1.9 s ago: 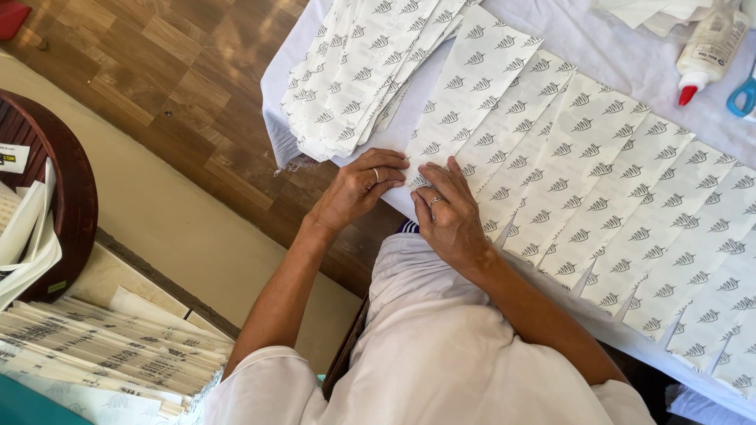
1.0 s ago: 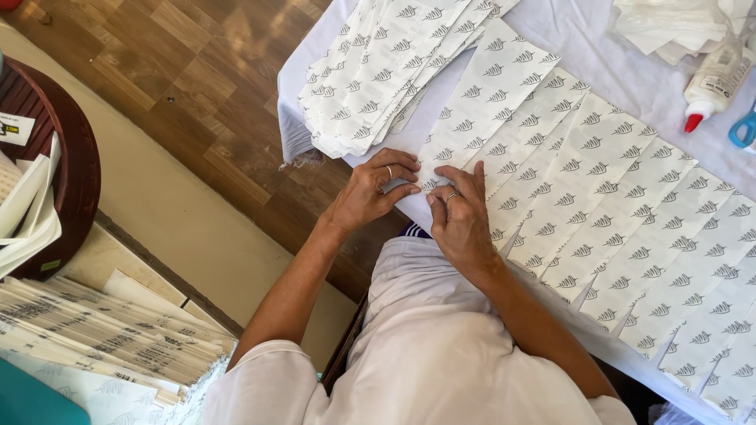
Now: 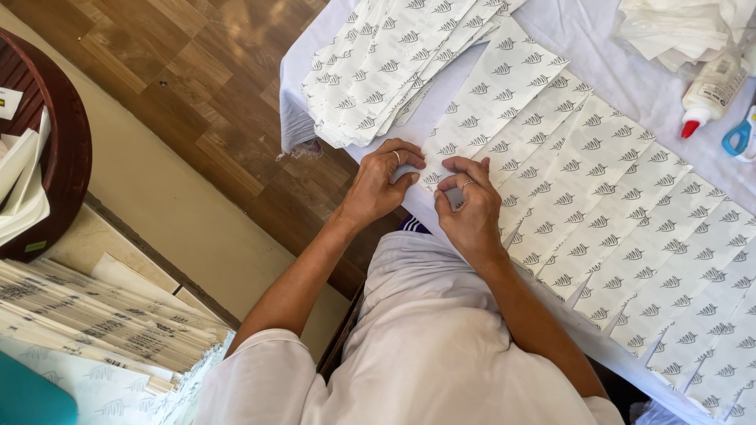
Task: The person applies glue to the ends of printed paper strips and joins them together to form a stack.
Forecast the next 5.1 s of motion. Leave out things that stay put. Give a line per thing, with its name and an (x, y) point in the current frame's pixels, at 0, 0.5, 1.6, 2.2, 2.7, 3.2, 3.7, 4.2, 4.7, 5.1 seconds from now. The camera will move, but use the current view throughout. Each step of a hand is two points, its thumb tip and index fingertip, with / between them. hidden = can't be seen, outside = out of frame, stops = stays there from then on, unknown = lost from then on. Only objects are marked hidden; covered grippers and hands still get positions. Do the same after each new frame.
stack of printed paper strips: (392, 61) (392, 61) (410, 26) (400, 46) (397, 52) (387, 34) (387, 34) (387, 34) (404, 21) outside
left hand: (417, 178)/(422, 169) (410, 171)/(425, 168) (399, 82)/(377, 45) (420, 129)/(421, 111) (405, 121)/(413, 101) (393, 85)/(389, 68) (385, 156)/(393, 142) (389, 148)/(394, 137) (397, 116)/(410, 119) (409, 73)/(412, 44)
right hand: (437, 191)/(440, 191) (431, 187)/(438, 181) (437, 183)/(440, 177) (434, 185)/(436, 172) (445, 178)/(436, 169) (401, 170)/(405, 151) (393, 166)/(403, 161) (400, 161)/(406, 162) (404, 165)/(393, 161) (405, 166)/(397, 156)

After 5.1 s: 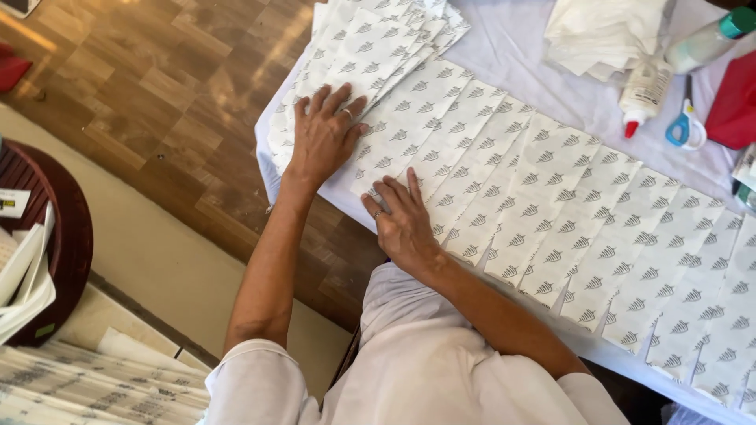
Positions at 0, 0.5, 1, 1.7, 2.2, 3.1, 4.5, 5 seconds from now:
white glue bottle with red tip: (645, 89) (645, 89) (645, 89) (639, 105) outside outside outside outside
stack of printed paper strips: (360, 65) (379, 58) (367, 64) (419, 130) stops
left hand: (364, 126)/(363, 100) (364, 108)/(351, 69) (336, 122)/(336, 104) (492, 136)/(502, 126) (728, 303)/(750, 305) (748, 421)/outside outside (746, 394)/outside
right hand: (373, 207)/(365, 198) (387, 210)/(383, 194) (639, 261)/(649, 252) (628, 116)/(674, 110) outside outside outside outside

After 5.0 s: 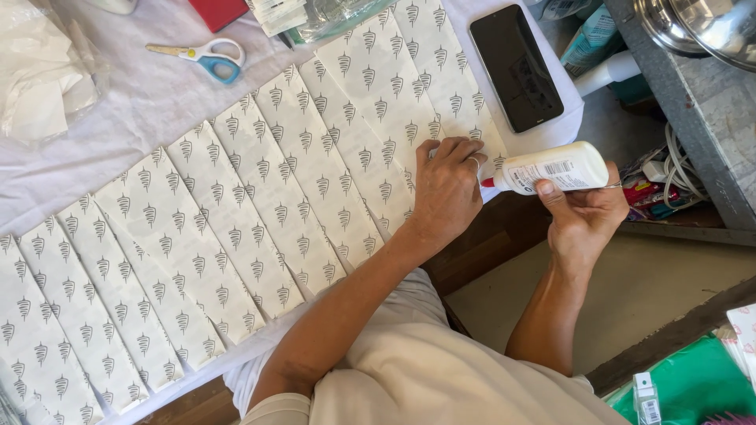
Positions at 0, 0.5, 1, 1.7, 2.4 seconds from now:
white glue bottle with red tip: (553, 170) (556, 178) (496, 199) (527, 192) (495, 196)
left hand: (466, 175)/(481, 157) (435, 191)/(432, 192) (445, 223)/(433, 192) (445, 210)/(429, 195) (417, 198)/(430, 192)
right hand: (540, 180)/(569, 167) (551, 186)/(581, 166) (490, 210)/(515, 195) (523, 200)/(555, 194) (497, 207)/(518, 186)

